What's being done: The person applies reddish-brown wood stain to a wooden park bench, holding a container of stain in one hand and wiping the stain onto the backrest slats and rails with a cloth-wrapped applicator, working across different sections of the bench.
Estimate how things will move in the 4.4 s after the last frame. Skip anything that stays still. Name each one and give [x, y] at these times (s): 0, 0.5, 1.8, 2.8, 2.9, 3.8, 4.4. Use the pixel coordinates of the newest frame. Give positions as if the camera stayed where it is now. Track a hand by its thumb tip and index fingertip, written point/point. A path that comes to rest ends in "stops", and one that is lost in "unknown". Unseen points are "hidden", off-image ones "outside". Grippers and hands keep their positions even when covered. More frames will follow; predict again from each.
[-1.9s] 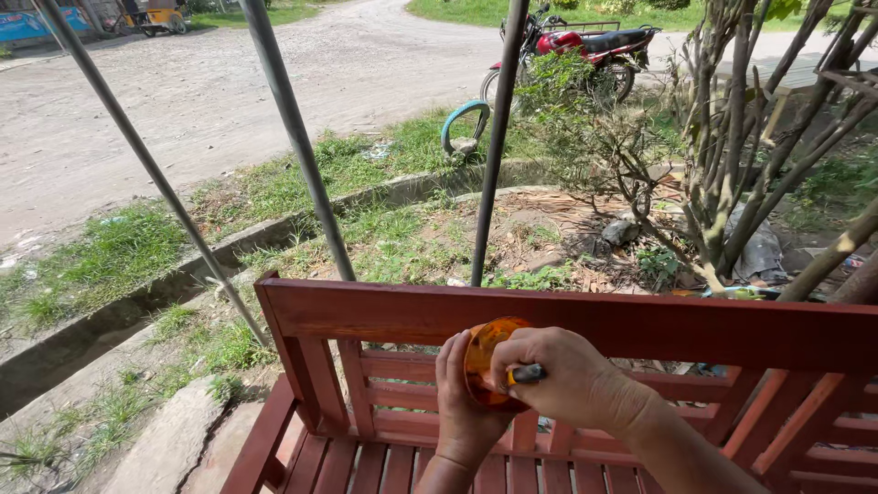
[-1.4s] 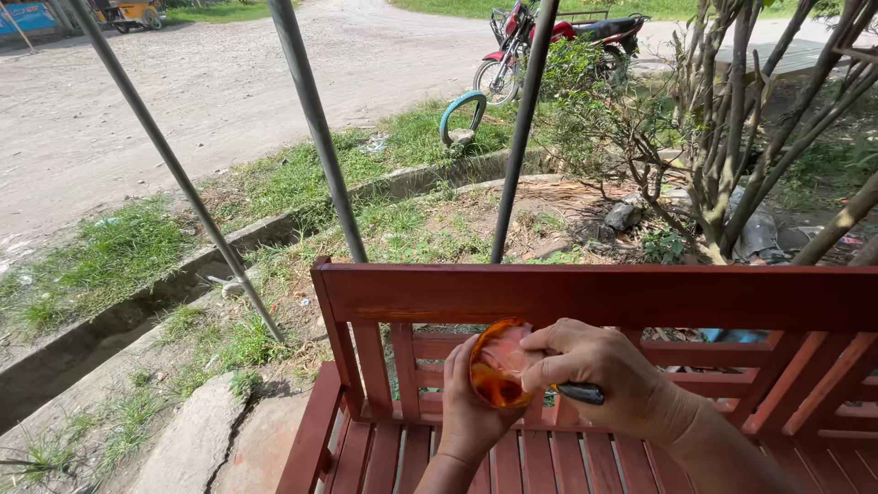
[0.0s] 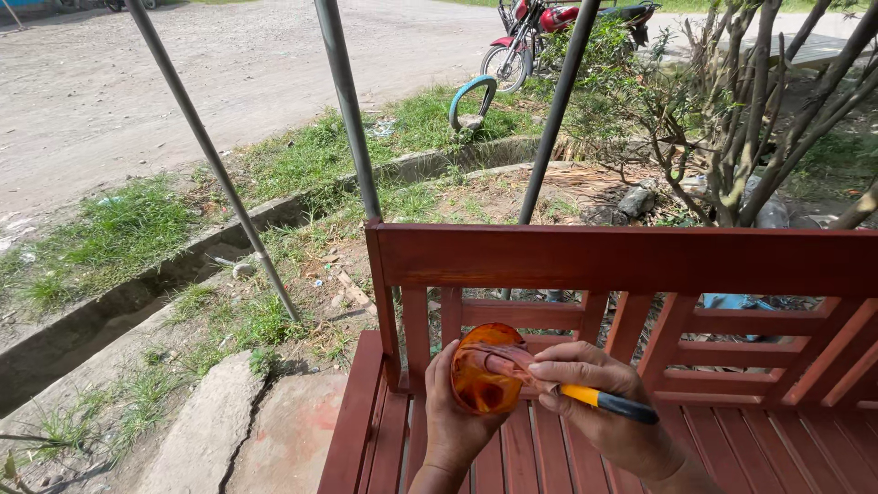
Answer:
orange-stained plastic container: [488, 370] [514, 387] [553, 415] [573, 448] [571, 447] [466, 385] [446, 378]
cloth-wrapped brush with yellow and black handle: [549, 384] [589, 374] [604, 401] [615, 423] [615, 419] [568, 337] [532, 317]
left hand: [512, 397]/[453, 338] [540, 413]/[487, 366] [573, 427]/[534, 389] [602, 462]/[548, 417] [599, 463]/[544, 415] [489, 411]/[458, 366] [468, 397]/[436, 359]
right hand: [541, 396]/[531, 371] [595, 376]/[587, 353] [607, 403]/[605, 383] [622, 419]/[617, 402] [628, 414]/[619, 400] [587, 338]/[585, 318] [535, 308]/[539, 289]

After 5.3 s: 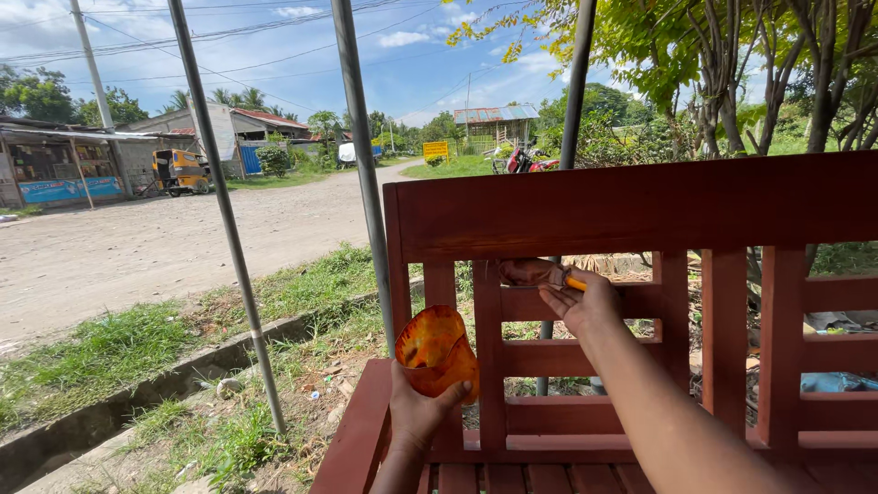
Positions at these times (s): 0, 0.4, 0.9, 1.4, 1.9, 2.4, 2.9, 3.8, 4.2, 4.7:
orange-stained plastic container: [436, 354] [464, 338] [455, 338] [459, 336] [486, 334] [491, 336] [498, 337] [475, 337] [465, 341] [466, 348]
cloth-wrapped brush with yellow and black handle: [551, 276] [560, 271] [574, 284] [543, 281] [551, 277] [576, 273] [610, 273] [637, 270] [537, 312] [682, 315]
left hand: [478, 366]/[420, 331] [506, 352]/[449, 315] [501, 351]/[441, 317] [502, 349]/[442, 314] [531, 352]/[469, 316] [536, 353]/[471, 317] [543, 355]/[477, 319] [520, 350]/[453, 321] [508, 353]/[441, 332] [508, 361]/[442, 338]
right hand: [573, 260]/[560, 262] [572, 247]/[561, 250] [573, 276]/[569, 267] [534, 285]/[532, 283] [549, 290]/[548, 281] [565, 280]/[565, 273] [609, 276]/[602, 267] [630, 276]/[625, 269] [534, 312]/[538, 308] [673, 309]/[682, 310]

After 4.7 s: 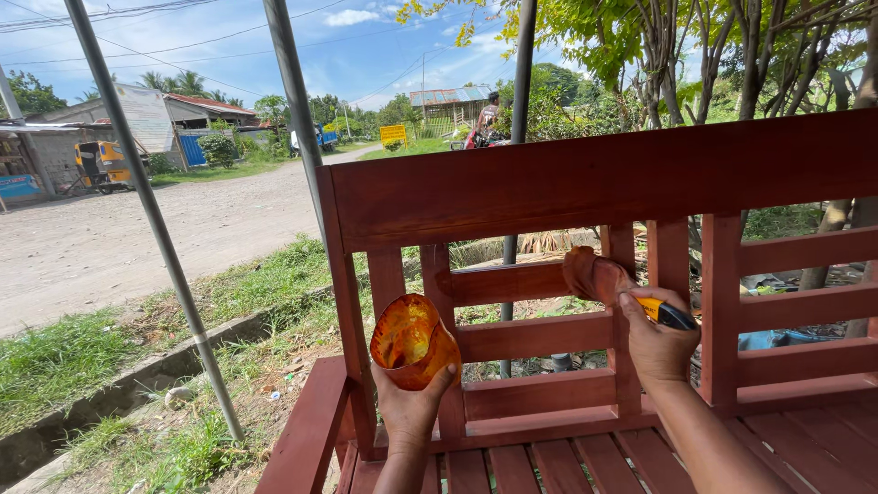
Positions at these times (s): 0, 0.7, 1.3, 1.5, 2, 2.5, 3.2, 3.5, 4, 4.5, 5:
orange-stained plastic container: [413, 343] [400, 348] [406, 347] [399, 348] [382, 356] [393, 351] [406, 349] [423, 352] [416, 348] [426, 353] [425, 359]
cloth-wrapped brush with yellow and black handle: [627, 292] [475, 327] [657, 301] [554, 325] [495, 345] [490, 339] [480, 321] [564, 309] [475, 341] [597, 310] [578, 341]
left hand: [456, 353]/[387, 333] [447, 355]/[377, 342] [450, 356]/[378, 344] [444, 356]/[370, 342] [423, 361]/[356, 351] [439, 356]/[368, 345] [451, 354]/[383, 342] [468, 356]/[395, 341] [462, 354]/[389, 343] [473, 359]/[393, 349] [472, 367]/[402, 353]
right hand: [619, 287]/[627, 287] [464, 331]/[471, 328] [645, 296]/[656, 297] [541, 326]/[550, 325] [499, 353]/[496, 358] [483, 356]/[487, 352] [473, 328]/[473, 329] [560, 320]/[565, 320] [475, 341]/[472, 348] [592, 310]/[590, 312] [579, 338]/[568, 339]

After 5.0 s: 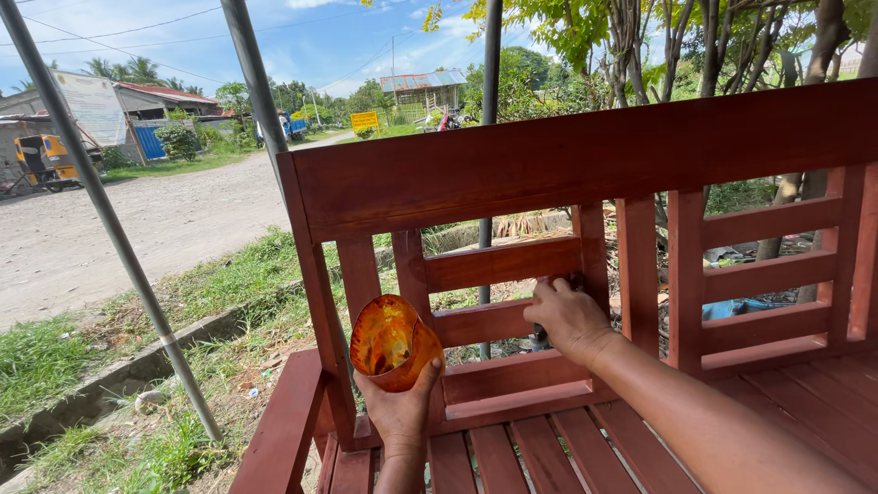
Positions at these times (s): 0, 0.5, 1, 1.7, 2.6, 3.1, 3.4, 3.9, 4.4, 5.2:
orange-stained plastic container: [394, 343] [383, 343] [384, 340] [396, 349] [422, 390] [437, 423] [445, 409] [445, 385] [445, 383] [406, 379]
cloth-wrapped brush with yellow and black handle: [546, 318] [537, 291] [563, 277] [577, 276] [495, 297] [463, 388] [466, 416] [472, 404] [508, 326] [514, 320]
left hand: [441, 349]/[371, 339] [430, 347]/[358, 340] [431, 347]/[357, 334] [444, 355]/[371, 338] [461, 405]/[378, 361] [475, 422]/[392, 383] [489, 415]/[410, 373] [490, 406]/[424, 362] [484, 403]/[419, 354] [450, 397]/[368, 371]
right hand: [547, 316]/[536, 317] [550, 305]/[528, 293] [555, 279]/[555, 276] [568, 280]/[572, 280] [494, 312]/[493, 306] [468, 407]/[466, 403] [460, 432]/[457, 439] [470, 420]/[456, 411] [520, 325]/[528, 318] [515, 332]/[516, 330]

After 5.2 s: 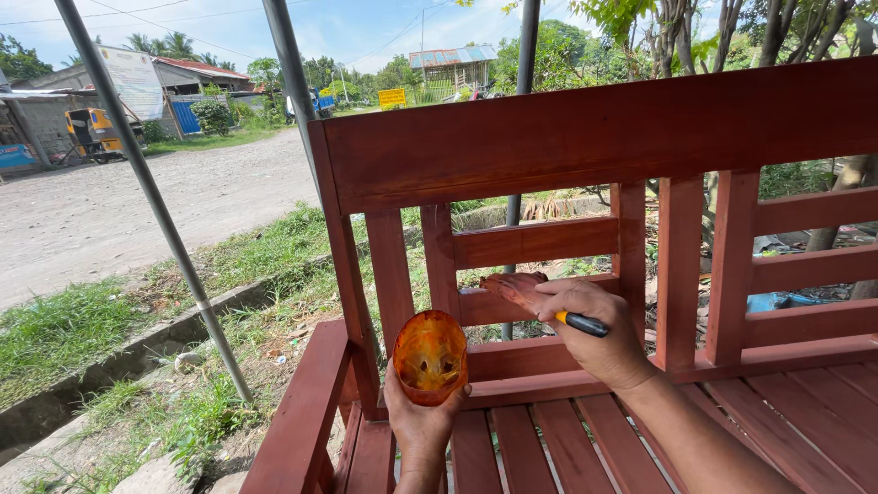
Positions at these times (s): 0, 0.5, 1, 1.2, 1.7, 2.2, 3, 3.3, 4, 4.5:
orange-stained plastic container: [429, 357] [427, 355] [417, 363] [416, 361] [397, 369] [398, 373] [411, 377] [409, 379] [405, 381] [416, 381]
cloth-wrapped brush with yellow and black handle: [543, 303] [518, 331] [670, 324] [649, 329] [500, 349] [530, 344] [579, 356] [510, 367] [495, 354] [521, 350]
left hand: [473, 378]/[392, 346] [473, 373]/[389, 345] [462, 382]/[387, 353] [460, 381]/[382, 354] [442, 381]/[361, 361] [400, 367]/[367, 357] [455, 395]/[378, 367] [455, 395]/[374, 370] [451, 390]/[367, 370] [461, 402]/[384, 369]
right hand: [543, 316]/[545, 314] [509, 333]/[516, 330] [662, 317]/[674, 321] [636, 321]/[650, 325] [486, 355]/[497, 353] [527, 351]/[535, 349] [574, 365]/[580, 364] [519, 379]/[502, 373] [499, 363]/[503, 373] [540, 358]/[531, 363]

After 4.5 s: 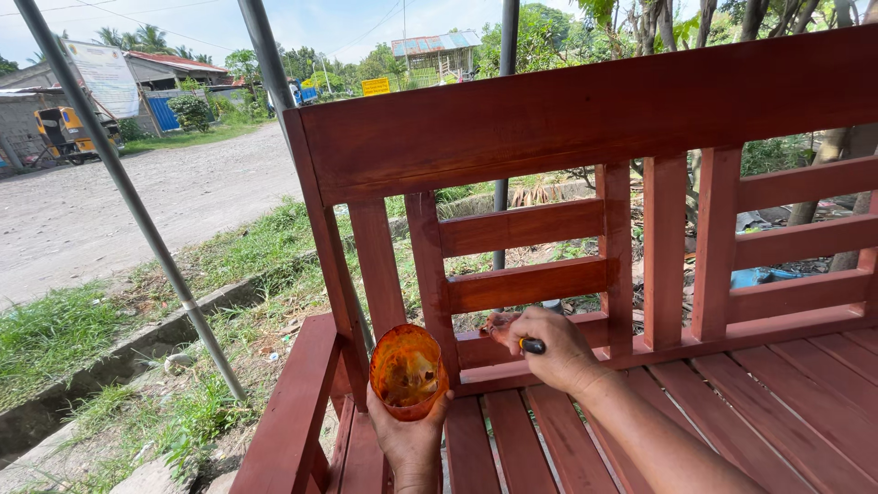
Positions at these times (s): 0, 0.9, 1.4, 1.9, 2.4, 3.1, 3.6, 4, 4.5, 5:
orange-stained plastic container: [407, 372] [415, 373] [402, 372] [404, 373] [386, 378] [410, 376] [417, 360] [406, 359] [407, 363] [401, 365]
cloth-wrapped brush with yellow and black handle: [512, 336] [528, 333] [582, 328] [576, 325] [593, 326] [595, 329] [579, 316] [470, 348] [496, 365] [623, 351]
left hand: [453, 391]/[375, 362] [460, 388]/[389, 366] [449, 387]/[375, 364] [446, 383]/[378, 360] [435, 389]/[360, 368] [454, 390]/[380, 363] [462, 377]/[390, 351] [453, 378]/[377, 352] [453, 379]/[380, 356] [448, 386]/[375, 362]
right hand: [530, 343]/[521, 349] [537, 342]/[529, 347] [577, 350]/[572, 353] [576, 338]/[566, 339] [595, 356]/[581, 346] [599, 346]/[588, 348] [586, 326]/[579, 325] [479, 351]/[472, 355] [486, 365]/[493, 362] [615, 346]/[625, 345]

